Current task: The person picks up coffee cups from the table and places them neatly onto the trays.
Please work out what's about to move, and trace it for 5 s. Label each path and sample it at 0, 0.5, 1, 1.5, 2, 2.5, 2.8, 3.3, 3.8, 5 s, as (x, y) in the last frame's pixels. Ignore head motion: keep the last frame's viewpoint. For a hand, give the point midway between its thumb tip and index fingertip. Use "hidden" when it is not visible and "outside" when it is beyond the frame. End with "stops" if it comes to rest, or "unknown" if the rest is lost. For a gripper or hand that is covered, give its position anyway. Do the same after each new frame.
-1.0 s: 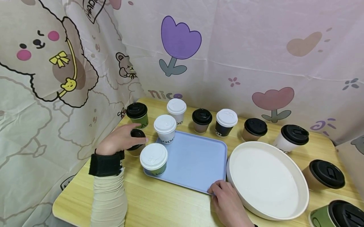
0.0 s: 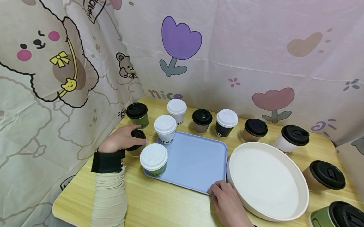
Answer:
brown paper cup with black lid: (136, 143) (136, 143) (137, 143) (137, 142) (137, 142) (137, 142) (137, 142) (137, 142) (138, 134) (140, 117)
left hand: (140, 134) (138, 136) (138, 137) (137, 136) (137, 137) (138, 137) (138, 137) (138, 138) (134, 126) (137, 112)

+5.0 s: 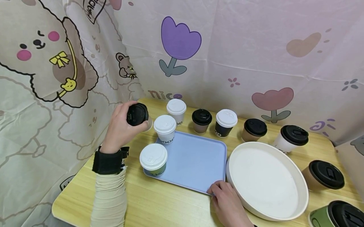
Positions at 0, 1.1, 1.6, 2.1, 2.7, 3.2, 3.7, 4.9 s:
brown paper cup with black lid: (139, 117) (146, 117) (152, 120) (159, 124) (165, 126) (166, 127) (167, 127) (169, 131)
left hand: (137, 112) (144, 113) (150, 117) (159, 122) (166, 124) (167, 125) (168, 126) (172, 130)

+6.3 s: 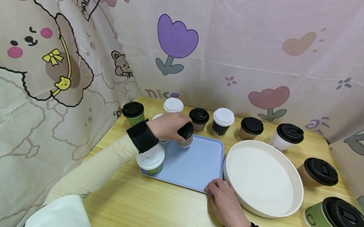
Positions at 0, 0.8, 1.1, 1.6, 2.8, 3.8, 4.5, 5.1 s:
green paper cup with black lid: (134, 113) (134, 113) (134, 113) (134, 113) (134, 113) (136, 116) (136, 121) (126, 108)
left hand: (184, 133) (187, 134) (188, 135) (188, 137) (133, 89) (134, 114) (132, 117) (122, 105)

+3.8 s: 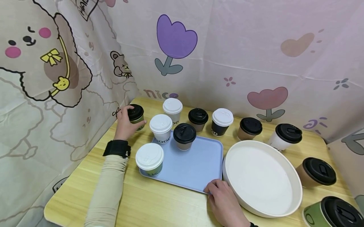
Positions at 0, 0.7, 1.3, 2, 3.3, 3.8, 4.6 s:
green paper cup with black lid: (135, 117) (135, 121) (126, 109) (134, 123) (168, 139) (171, 141) (177, 142)
left hand: (133, 114) (131, 117) (121, 105) (128, 120) (168, 141) (172, 143) (177, 142)

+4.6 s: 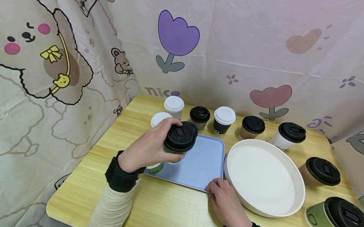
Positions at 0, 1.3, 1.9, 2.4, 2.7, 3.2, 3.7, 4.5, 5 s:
green paper cup with black lid: (179, 141) (182, 146) (186, 151) (186, 153) (185, 153) (186, 156) (183, 158) (181, 160) (179, 161)
left hand: (178, 141) (182, 148) (186, 150) (185, 151) (185, 153) (185, 156) (184, 158) (179, 164) (180, 158)

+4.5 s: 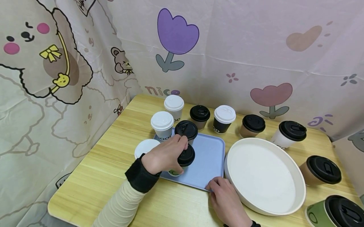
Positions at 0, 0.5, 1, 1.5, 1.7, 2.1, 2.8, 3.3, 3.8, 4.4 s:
green paper cup with black lid: (181, 159) (179, 160) (175, 161) stops
left hand: (179, 163) (180, 157) (181, 159) (174, 140) (170, 119) (172, 103) (175, 103) (175, 104) (175, 103) (175, 97)

